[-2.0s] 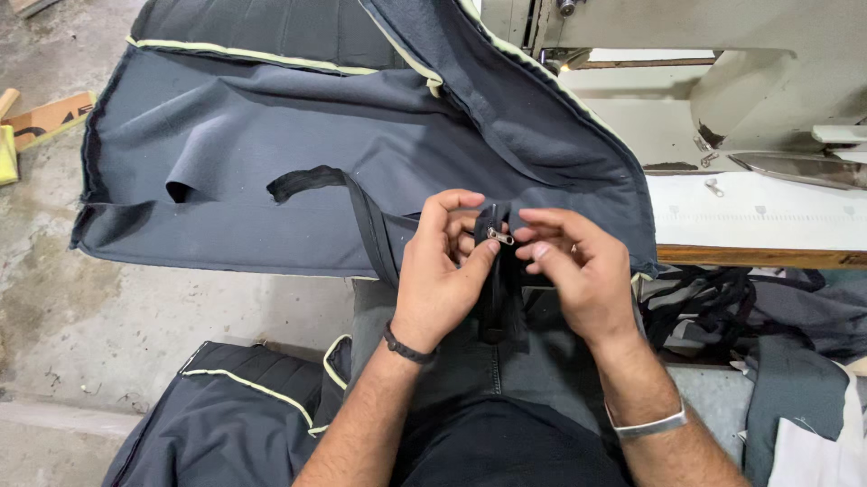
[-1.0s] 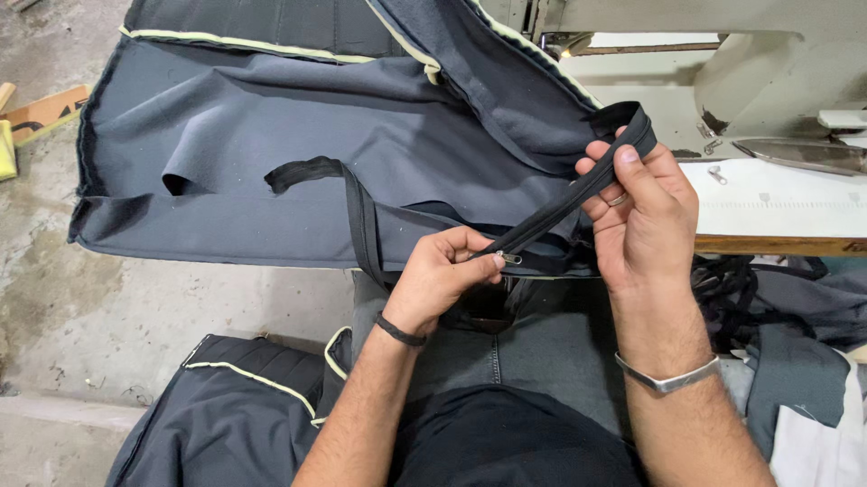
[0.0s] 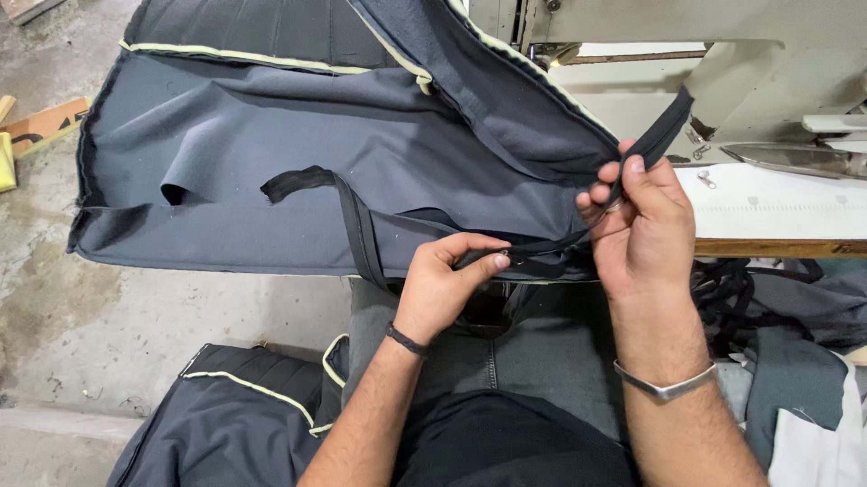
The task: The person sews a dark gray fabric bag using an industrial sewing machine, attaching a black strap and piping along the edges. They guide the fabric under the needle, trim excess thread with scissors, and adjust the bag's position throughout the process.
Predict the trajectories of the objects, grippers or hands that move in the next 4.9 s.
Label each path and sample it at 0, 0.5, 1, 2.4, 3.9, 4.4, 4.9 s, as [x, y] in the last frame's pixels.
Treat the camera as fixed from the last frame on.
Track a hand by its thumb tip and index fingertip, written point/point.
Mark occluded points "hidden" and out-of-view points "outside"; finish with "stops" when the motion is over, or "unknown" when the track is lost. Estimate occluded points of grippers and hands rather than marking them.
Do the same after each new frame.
dark gray fabric bag with yellow piping: [352, 142] [352, 142] [356, 141] [96, 230] [284, 152] [276, 136] [287, 131]
black zipper strap: [562, 241] [558, 256] [555, 246] [232, 113] [455, 146] stops
left hand: [501, 260]/[504, 248] [519, 273]/[523, 256] [470, 245]/[472, 210] [218, 182]/[203, 167] [434, 146]/[429, 135] [438, 145]/[441, 117] [432, 122]/[440, 99]
right hand: [636, 159]/[626, 149] [599, 180]/[587, 168] [551, 235]/[519, 242] [222, 119]/[215, 99] [456, 146]/[456, 156] [444, 145]/[442, 134] [452, 145]/[448, 145]

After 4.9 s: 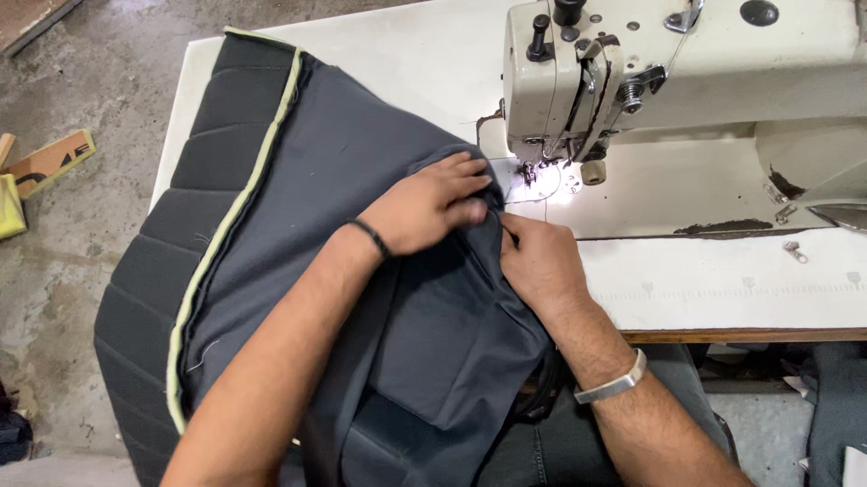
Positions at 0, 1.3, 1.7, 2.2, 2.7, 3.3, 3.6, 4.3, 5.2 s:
dark gray fabric bag with yellow piping: [318, 257] [324, 247] [324, 251] [336, 238] [338, 247] [343, 250] [340, 255] [334, 257] [336, 249]
black zipper strap: [501, 230] [509, 235] [508, 235] [511, 219] [531, 206] [533, 213] [536, 207] [532, 211] [533, 201]
left hand: [482, 213]/[486, 179] [494, 226]/[492, 182] [487, 203]/[493, 180] [490, 187]/[504, 169] [509, 164]/[511, 150] [510, 181]/[511, 170] [514, 177]/[516, 163] [513, 173]/[506, 164] [504, 152]/[501, 138]
right hand: [502, 231]/[496, 226] [521, 246]/[513, 225] [510, 247]/[507, 213] [520, 240]/[512, 210] [544, 219]/[531, 190] [539, 226]/[531, 186] [535, 223]/[538, 179] [541, 256]/[532, 221] [535, 221]/[525, 197]

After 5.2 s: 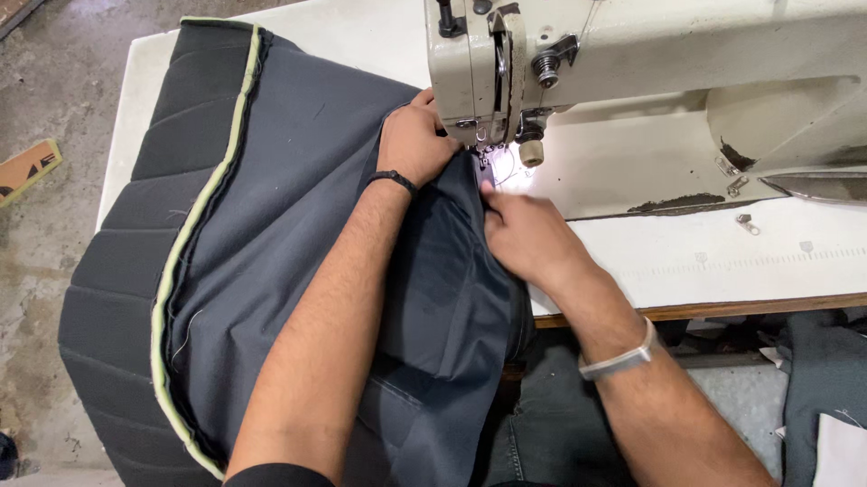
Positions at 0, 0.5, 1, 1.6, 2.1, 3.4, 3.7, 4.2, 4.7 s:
dark gray fabric bag with yellow piping: [291, 250] [290, 250] [287, 249] [281, 276] [270, 287] [278, 280] [278, 277] [278, 275] [284, 271]
black zipper strap: [488, 189] [487, 201] [487, 182] [528, 246] [492, 251] [491, 270] [490, 261] [489, 251] [488, 233]
left hand: [458, 142]/[455, 128] [453, 129]/[448, 108] [439, 101]/[435, 94] [470, 244]/[473, 209] [475, 246]/[473, 221] [471, 252]/[468, 237] [472, 249]/[483, 226] [474, 240]/[480, 224] [477, 205]/[474, 192]
right hand: [486, 209]/[477, 186] [490, 262]/[496, 215] [490, 232]/[498, 224] [558, 268]/[549, 239] [503, 282]/[482, 240] [492, 302]/[490, 258] [475, 309]/[493, 257] [474, 310]/[493, 256] [481, 272]/[497, 223]

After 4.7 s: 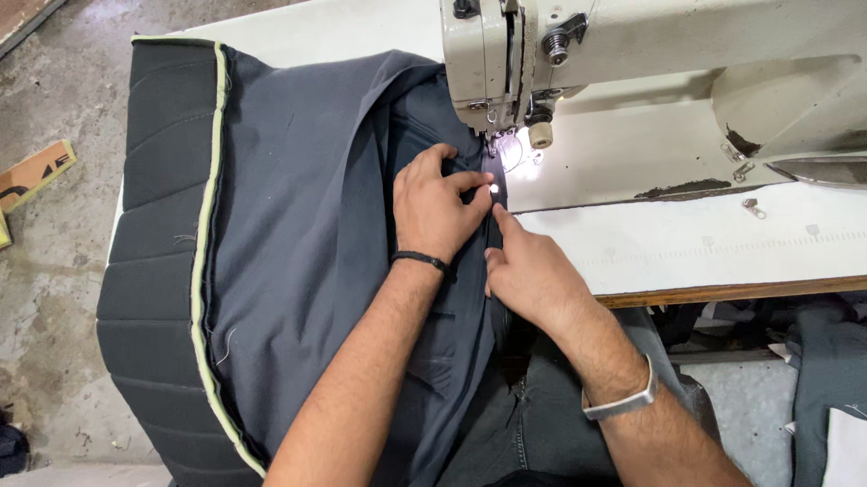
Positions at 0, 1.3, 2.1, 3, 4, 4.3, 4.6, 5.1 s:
dark gray fabric bag with yellow piping: [298, 250] [305, 240] [307, 238] [306, 229] [308, 209] [308, 222] stops
black zipper strap: [496, 216] [508, 231] [518, 259] [490, 200] [510, 215] [544, 234] [502, 235] [500, 226]
left hand: [486, 189]/[483, 177] [476, 181]/[470, 156] [476, 156]/[470, 155] [474, 187]/[481, 165] [471, 142]/[468, 128] [497, 280]/[497, 230] [449, 221]/[464, 212] [477, 131]/[470, 118]
right hand: [489, 254]/[505, 208] [509, 196]/[493, 172] [497, 191]/[486, 168] [488, 244]/[500, 203] [503, 228]/[512, 180] [575, 254]/[566, 229] [493, 280]/[501, 233] [493, 290]/[512, 245]

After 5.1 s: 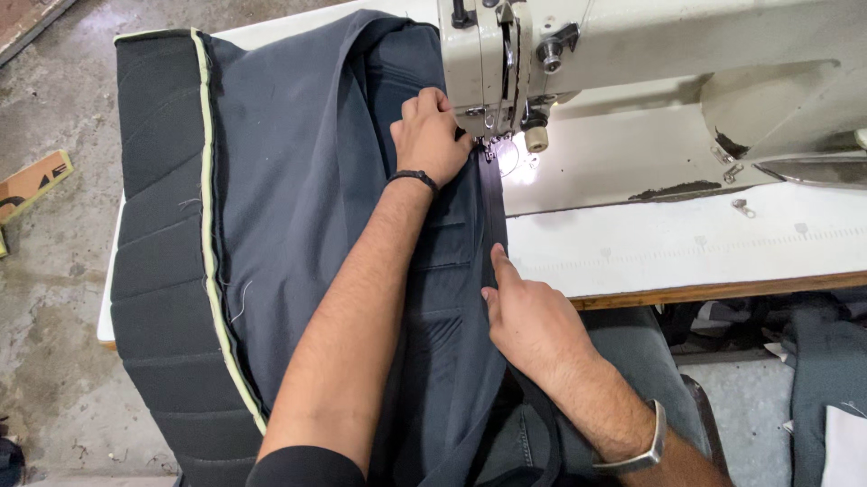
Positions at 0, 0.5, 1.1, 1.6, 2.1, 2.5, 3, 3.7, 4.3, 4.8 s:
dark gray fabric bag with yellow piping: [305, 230] [304, 209] [287, 223] [280, 238] [279, 220] [277, 216] [276, 228] [272, 208] [248, 210] [244, 213]
black zipper strap: [494, 233] [488, 194] [494, 227] [497, 236] [489, 197] [495, 219] [499, 240] [498, 199] [499, 229] [494, 223]
left hand: [471, 140]/[464, 127] [446, 89]/[450, 81] [475, 140]/[472, 115] [474, 140]/[473, 125] [465, 101]/[461, 89] [466, 90]/[464, 82] [479, 142]/[483, 120] [475, 98]/[471, 75] [476, 229]/[468, 206] [507, 307]/[499, 311]
right hand: [488, 296]/[507, 252] [494, 241]/[500, 202] [498, 298]/[505, 249] [509, 306]/[518, 254] [501, 255]/[507, 212] [494, 282]/[504, 232] [512, 307]/[513, 262] [507, 249]/[508, 214] [510, 259]/[503, 228] [506, 263]/[494, 230]

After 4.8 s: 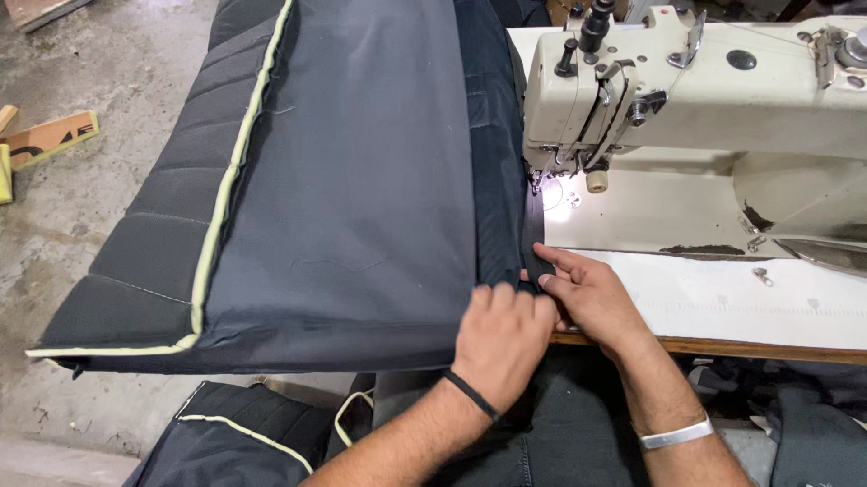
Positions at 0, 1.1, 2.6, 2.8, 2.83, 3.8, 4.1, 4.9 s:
dark gray fabric bag with yellow piping: [318, 189] [342, 196] [328, 191] [327, 187] [329, 185] [347, 159] [355, 179] [379, 186]
black zipper strap: [535, 241] [538, 252] [540, 253] [542, 242] [542, 240] [531, 228] [532, 220] [562, 228]
left hand: [544, 316]/[537, 317] [516, 351]/[523, 330] [523, 156]/[524, 155] [526, 142]/[525, 143] [527, 140]/[524, 141] [459, 219]/[462, 208] [543, 289]/[523, 289] [501, 252]/[505, 238]
right hand: [542, 278]/[533, 248] [529, 308]/[532, 274] [526, 307]/[541, 276] [531, 293]/[544, 264] [531, 289]/[544, 259] [500, 295]/[522, 259] [505, 271]/[523, 258] [529, 315]/[539, 274]

